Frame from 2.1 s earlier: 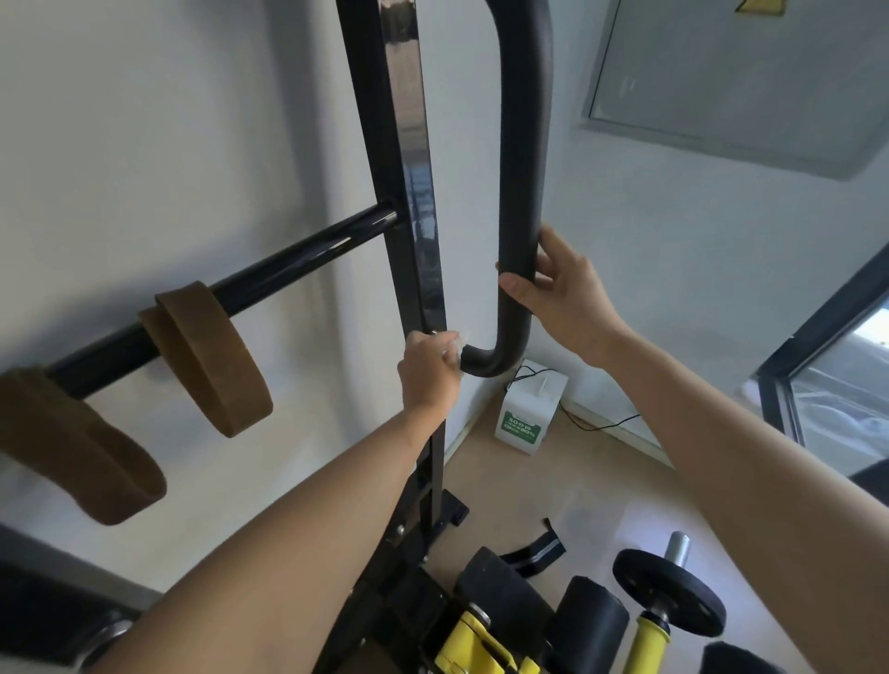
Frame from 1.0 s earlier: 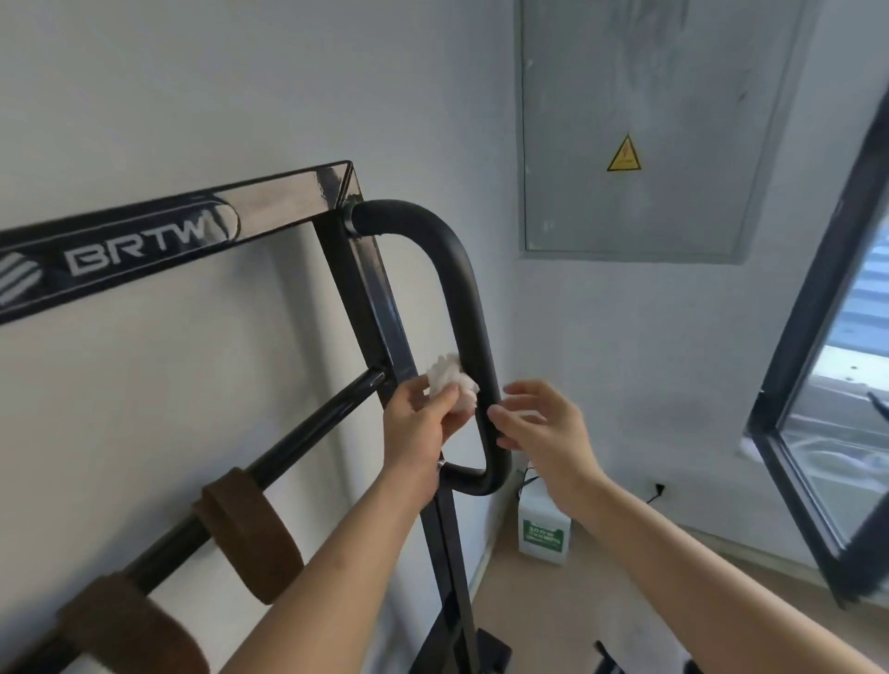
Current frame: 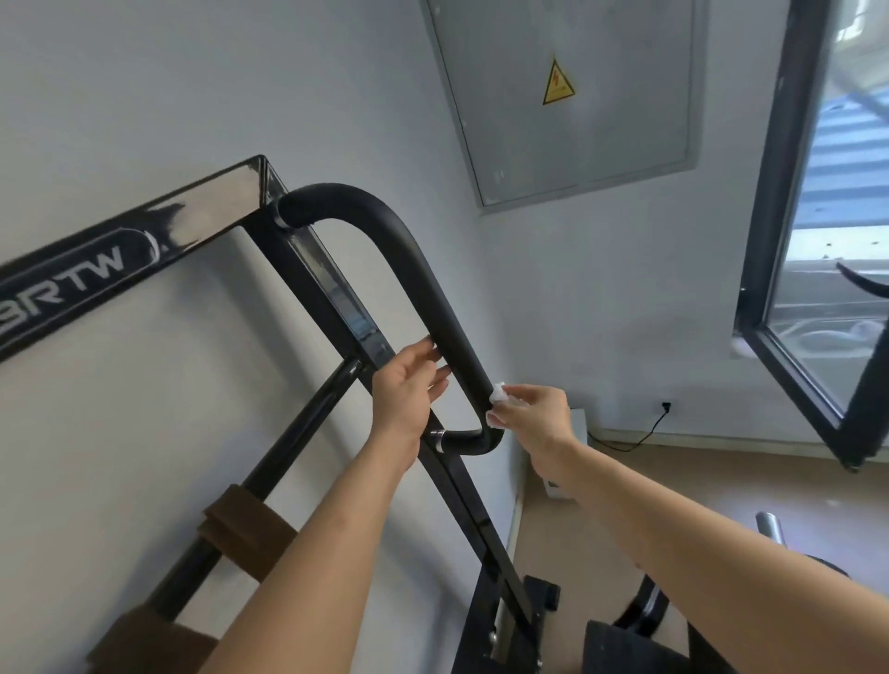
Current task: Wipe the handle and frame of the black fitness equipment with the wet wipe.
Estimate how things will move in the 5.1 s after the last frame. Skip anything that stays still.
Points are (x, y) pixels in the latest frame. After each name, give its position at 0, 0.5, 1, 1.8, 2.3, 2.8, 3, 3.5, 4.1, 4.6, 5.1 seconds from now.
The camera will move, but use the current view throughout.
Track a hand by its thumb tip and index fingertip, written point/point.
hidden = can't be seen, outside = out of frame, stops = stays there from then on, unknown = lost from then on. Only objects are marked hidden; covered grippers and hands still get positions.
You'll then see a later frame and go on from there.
white wet wipe: (499, 403) (422, 222) (453, 314) (432, 315) (309, 224) (284, 180) (332, 176) (404, 306) (311, 232) (383, 267) (354, 266)
left hand: (429, 366)/(438, 340) (426, 371)/(443, 339) (405, 301)/(401, 267) (416, 308)/(416, 291) (301, 213)/(291, 203) (294, 176)/(292, 163) (333, 178)/(329, 159) (389, 303)/(395, 301) (308, 222)/(308, 236) (387, 264)/(387, 273) (348, 261)/(343, 259)
right hand: (493, 405)/(499, 391) (422, 227)/(422, 210) (462, 332)/(453, 314) (439, 325)/(420, 305) (388, 241)/(393, 203) (397, 255)/(386, 213) (397, 256)/(386, 214) (424, 275)/(401, 220) (394, 263)/(377, 200) (397, 265)/(379, 198) (398, 258)/(374, 198)

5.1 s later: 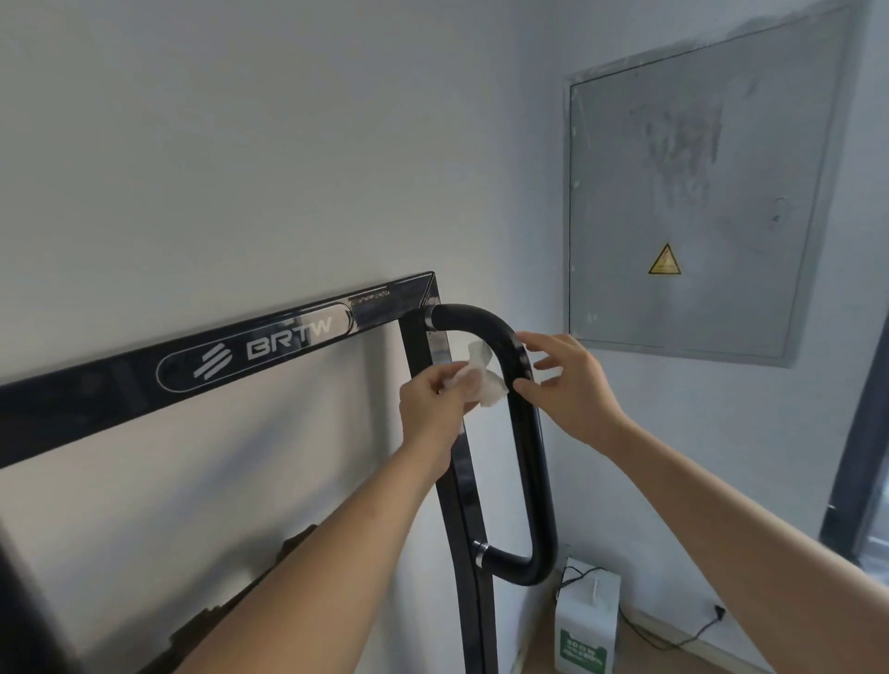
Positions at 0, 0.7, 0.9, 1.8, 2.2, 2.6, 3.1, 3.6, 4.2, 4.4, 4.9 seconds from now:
white wet wipe: (479, 377) (450, 295) (445, 304) (535, 459) (554, 544) (520, 603) (564, 434) (473, 292) (476, 305) (516, 326) (554, 460)
left hand: (477, 372)/(471, 368) (441, 340)/(449, 294) (433, 345)/(445, 297) (534, 415)/(501, 371) (543, 455)/(516, 435) (542, 456)/(522, 438) (541, 438)/(522, 412) (534, 393)/(516, 381) (534, 392)/(517, 382) (540, 392)/(521, 382) (524, 393)/(516, 383)
right hand: (518, 383)/(515, 333) (454, 292)/(446, 285) (445, 300)/(444, 303) (541, 469)/(552, 461) (552, 563)/(556, 548) (526, 624)/(529, 617) (574, 428)/(564, 422) (480, 282)/(470, 286) (472, 303)/(473, 304) (508, 320)/(521, 321) (554, 461)/(558, 458)

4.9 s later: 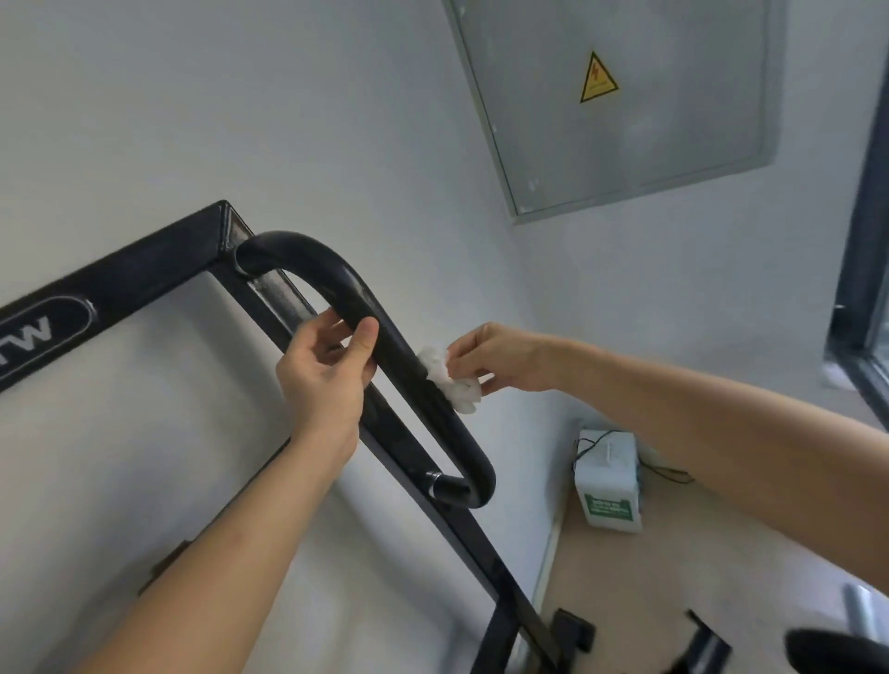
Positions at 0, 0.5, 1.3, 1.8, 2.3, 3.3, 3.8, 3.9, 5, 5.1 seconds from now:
white wet wipe: (450, 381) (508, 474) (484, 518) (414, 470) (456, 466) (447, 514) (501, 505) (477, 515) outside outside
left hand: (371, 320)/(354, 312) (373, 317)/(351, 311) (481, 533)/(478, 497) (411, 477)/(417, 464) (454, 469)/(464, 478) (442, 496)/(455, 502) (490, 510)/(494, 506) (468, 513)/(468, 515) (435, 673)/(445, 649) outside
right hand: (454, 381)/(451, 379) (510, 474)/(496, 473) (487, 510)/(491, 506) (436, 450)/(437, 411) (443, 455)/(440, 423) (453, 455)/(452, 419) (452, 455)/(447, 417) (451, 455)/(447, 415) (459, 548)/(462, 508) outside/(445, 622)

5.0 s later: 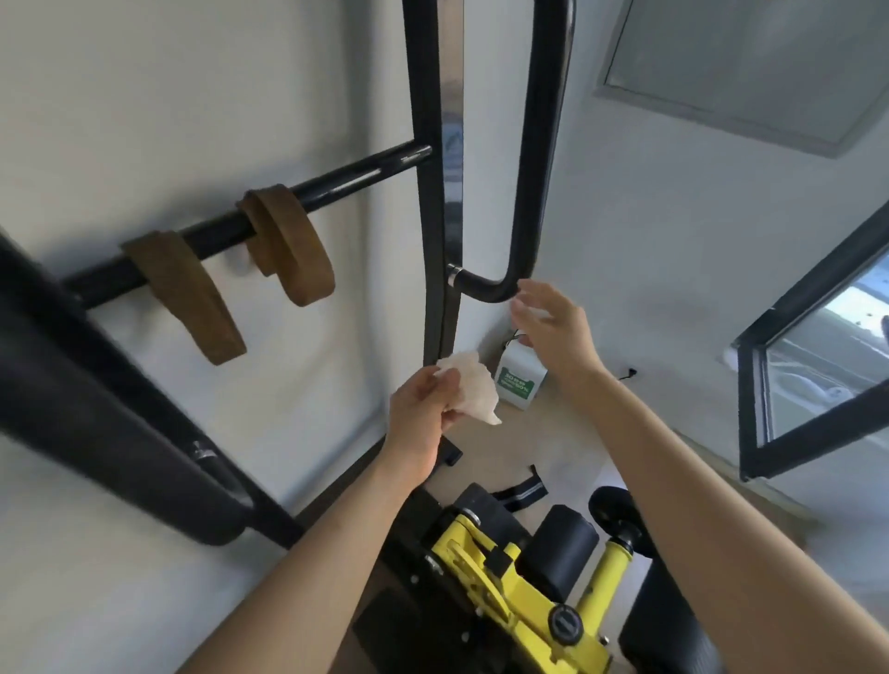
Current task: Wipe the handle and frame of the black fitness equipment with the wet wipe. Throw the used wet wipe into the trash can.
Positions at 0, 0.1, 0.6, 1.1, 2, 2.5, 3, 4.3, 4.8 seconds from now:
white wet wipe: (471, 386) (456, 414) outside outside hidden hidden hidden hidden hidden
left hand: (457, 374)/(461, 368) (437, 399)/(444, 395) outside outside unknown
right hand: (512, 302)/(518, 280) (482, 378)/(488, 341) outside outside unknown

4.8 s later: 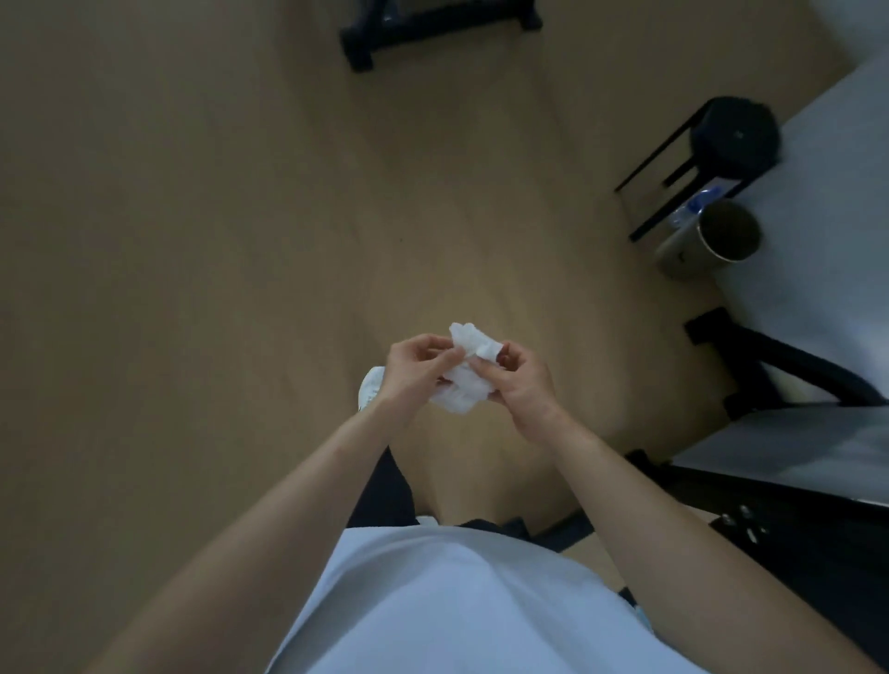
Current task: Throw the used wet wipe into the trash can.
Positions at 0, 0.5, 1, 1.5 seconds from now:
white wet wipe: (468, 368) (582, 186) (752, 91) (841, 126)
left hand: (465, 351)/(460, 352) (576, 163)/(573, 167) (747, 81)/(741, 83) (839, 112)/(832, 115)
right hand: (469, 359)/(474, 354) (604, 189)/(612, 190) (766, 90)/(770, 95) (852, 133)/(856, 135)

